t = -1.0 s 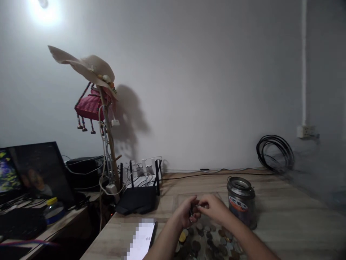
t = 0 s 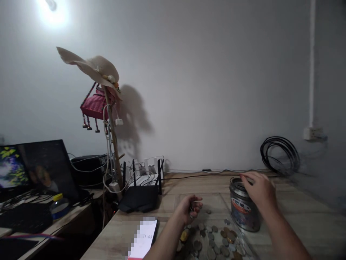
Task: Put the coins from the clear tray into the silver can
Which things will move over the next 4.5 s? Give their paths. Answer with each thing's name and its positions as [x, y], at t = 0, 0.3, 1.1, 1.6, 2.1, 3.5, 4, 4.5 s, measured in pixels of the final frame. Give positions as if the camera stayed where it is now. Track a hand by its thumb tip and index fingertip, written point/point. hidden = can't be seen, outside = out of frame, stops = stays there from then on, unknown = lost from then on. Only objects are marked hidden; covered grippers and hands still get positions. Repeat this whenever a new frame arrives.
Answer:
left hand: [195, 196]/[200, 199] [191, 193]/[197, 198] [199, 199]/[203, 202] [199, 200]/[203, 201] [199, 200]/[203, 201] [200, 204]/[202, 199] [200, 203]/[201, 199] [200, 200]/[205, 201]
right hand: [240, 177]/[239, 176] [198, 209]/[195, 206] [207, 193]/[206, 194] [242, 182]/[242, 184] [241, 181]/[240, 183] [243, 187]/[243, 186] [239, 180]/[238, 179] [202, 203]/[200, 205]

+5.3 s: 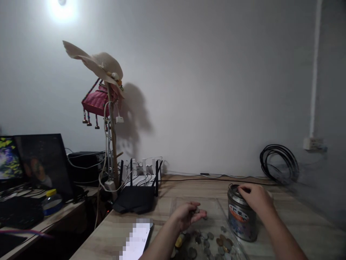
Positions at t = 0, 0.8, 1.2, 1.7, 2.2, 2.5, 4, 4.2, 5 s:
handful of coins: [194, 215] [193, 216] [193, 215] [191, 211] [186, 206] [185, 204] [190, 212] [190, 212] hidden
left hand: [197, 208]/[199, 204] [198, 212]/[202, 207] [198, 210]/[200, 205] [194, 200]/[201, 205] [187, 198]/[187, 198] [187, 198]/[187, 198] [192, 199]/[198, 203] [192, 200]/[198, 203] [194, 199]/[201, 205]
right hand: [239, 186]/[239, 187] [224, 187]/[220, 185] [242, 189]/[240, 189] [202, 205]/[196, 203] [196, 227]/[191, 221] [200, 222]/[196, 220] [234, 181]/[231, 180] unknown

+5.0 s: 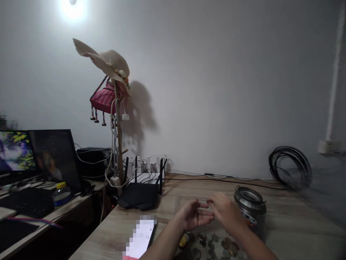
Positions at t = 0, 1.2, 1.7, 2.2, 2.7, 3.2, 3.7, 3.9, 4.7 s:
left hand: [199, 200]/[206, 206] [194, 191]/[213, 199] [194, 193]/[207, 206] unknown
right hand: [214, 202]/[210, 204] [205, 217]/[204, 217] [254, 192]/[253, 194] [204, 214]/[201, 206] outside/[205, 252] outside outside outside outside

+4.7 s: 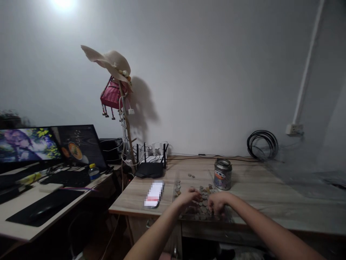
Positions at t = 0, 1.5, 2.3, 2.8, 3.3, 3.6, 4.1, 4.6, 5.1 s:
handful of coins: [195, 200] [192, 173] [192, 176] [193, 176] stops
silver coin: hidden hidden [196, 175] [197, 172] [197, 173] [198, 174] [222, 159] hidden hidden
left hand: [199, 196]/[200, 195] [192, 165]/[195, 172] [195, 173]/[197, 173] [198, 171]/[199, 177] [198, 173]/[199, 178] [198, 173]/[200, 177] [195, 176]/[199, 176] [195, 177]/[199, 174] [197, 175]/[199, 175]
right hand: [218, 219]/[214, 216] [192, 171]/[192, 170] [223, 159]/[224, 161] [224, 161]/[224, 162] [225, 160]/[224, 162] [204, 165]/[201, 165] [222, 159]/[220, 158] [215, 159]/[213, 158] [196, 176]/[195, 177]

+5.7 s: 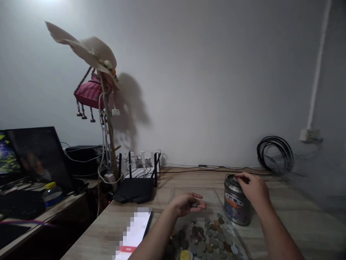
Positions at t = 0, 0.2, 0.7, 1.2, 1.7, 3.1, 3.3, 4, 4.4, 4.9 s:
left hand: [198, 203]/[201, 198] [198, 202]/[200, 197] [201, 203]/[202, 197] [197, 204]/[201, 197] [199, 204]/[201, 196] [198, 204]/[199, 195] [198, 204]/[199, 196] [196, 193]/[200, 195] [192, 187]/[199, 195] [194, 189]/[200, 195]
right hand: [239, 178]/[237, 177] [238, 178]/[237, 178] [200, 200]/[197, 202] [236, 177]/[236, 177] [212, 187]/[207, 185] [208, 191]/[205, 190] [199, 202]/[198, 202] [236, 176]/[235, 171] [196, 209]/[193, 211] [236, 176]/[237, 176]

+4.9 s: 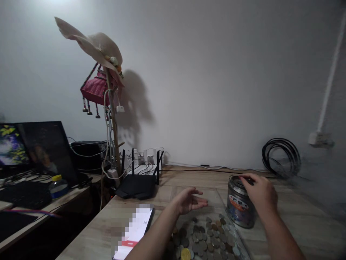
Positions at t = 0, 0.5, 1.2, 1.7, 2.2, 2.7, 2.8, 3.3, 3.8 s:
left hand: [196, 189]/[202, 194] [193, 183]/[202, 192] [201, 192]/[208, 196] [202, 195]/[207, 197] [204, 197]/[205, 199] [196, 236]/[195, 219] [194, 245]/[195, 227] outside/[194, 248] outside
right hand: [240, 177]/[241, 177] [231, 179]/[229, 175] [239, 178]/[239, 179] [241, 180]/[241, 181] [236, 178]/[234, 168] [195, 236]/[194, 216] [196, 246]/[191, 225] outside/[208, 259] outside

